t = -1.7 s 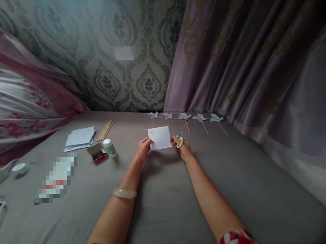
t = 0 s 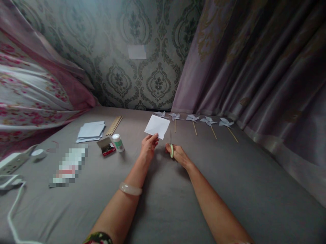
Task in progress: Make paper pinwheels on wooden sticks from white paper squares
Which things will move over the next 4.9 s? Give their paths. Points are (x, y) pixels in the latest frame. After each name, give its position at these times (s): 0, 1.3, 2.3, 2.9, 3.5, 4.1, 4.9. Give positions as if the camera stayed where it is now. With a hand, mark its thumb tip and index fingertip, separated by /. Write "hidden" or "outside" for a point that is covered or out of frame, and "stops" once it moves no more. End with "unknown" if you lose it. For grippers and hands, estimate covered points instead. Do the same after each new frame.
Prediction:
right hand: (165, 145)/(168, 154) (160, 152)/(165, 160) stops

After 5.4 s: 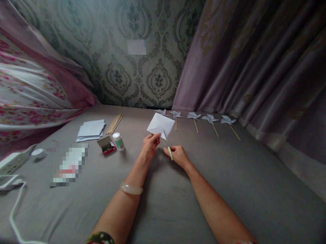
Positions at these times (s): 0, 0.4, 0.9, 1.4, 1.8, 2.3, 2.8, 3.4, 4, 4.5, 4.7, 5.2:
white paper square: (161, 125) (161, 125) (161, 126) (161, 126) (159, 128) (165, 130) (173, 138) (169, 150) (169, 151) stops
green-handled scissors: (168, 146) (169, 146) (169, 146) (168, 146) (167, 150) (217, 160) (222, 165) (224, 166) (223, 164) (225, 166) stops
left hand: (162, 134)/(158, 136) (162, 134)/(158, 137) (162, 134)/(158, 137) (162, 134)/(158, 138) (161, 134)/(156, 137) (163, 138)/(160, 139) (167, 145)/(167, 143) (163, 149)/(163, 149) (163, 150)/(162, 149) (161, 150)/(162, 149) (161, 149)/(162, 148) (147, 143)/(149, 144)
right hand: (163, 149)/(168, 157) (164, 149)/(168, 157) (164, 148)/(168, 157) (164, 148)/(169, 157) (162, 153)/(169, 160) (215, 168)/(221, 168) (221, 169)/(227, 173) (227, 171)/(228, 171) (228, 169)/(228, 169) (188, 156)/(182, 153) (171, 157)/(166, 154) (170, 158)/(166, 155)

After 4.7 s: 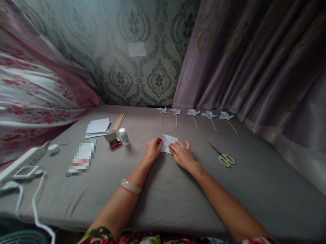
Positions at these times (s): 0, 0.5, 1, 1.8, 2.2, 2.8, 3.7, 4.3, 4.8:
green and white glue stick: (124, 136) (124, 136) (124, 137) (146, 133) (163, 140) (171, 138) (180, 133) (171, 136) (171, 137)
left hand: (163, 143)/(164, 142) (150, 137)/(151, 138) (126, 137)/(118, 135) (150, 135)/(147, 133) (166, 142)/(164, 139) (167, 141)/(165, 140) (165, 148)/(169, 150) stops
right hand: (172, 150)/(168, 148) (172, 151)/(168, 149) (172, 151)/(168, 150) (171, 148)/(169, 149) (169, 149)/(171, 141) (171, 146)/(172, 142) (181, 130)/(182, 132) (168, 135)/(171, 137) (168, 139)/(170, 137)

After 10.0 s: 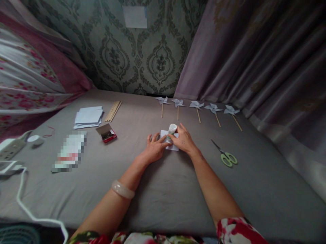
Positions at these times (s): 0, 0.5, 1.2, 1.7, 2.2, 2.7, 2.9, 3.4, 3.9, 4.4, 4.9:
green and white glue stick: (171, 132) (172, 133) (171, 133) (172, 132) (172, 132) (195, 117) (186, 115) (161, 129) (137, 126) (126, 125) (122, 127)
left hand: (163, 148)/(172, 147) (163, 147)/(171, 147) (163, 147)/(171, 146) (163, 147)/(171, 146) (163, 147)/(171, 146) (165, 144)/(170, 143) (163, 134)/(163, 132) (159, 134)/(157, 128) (144, 127)/(141, 127) (132, 128)/(128, 127) (127, 128)/(123, 130)
right hand: (169, 135)/(170, 132) (169, 135)/(170, 132) (169, 135)/(170, 132) (169, 135)/(170, 133) (169, 135)/(170, 132) (195, 115)/(197, 114) (188, 116)/(190, 115) (164, 129)/(161, 131) (167, 130)/(164, 137) (179, 141)/(176, 140) (179, 145)/(175, 144)

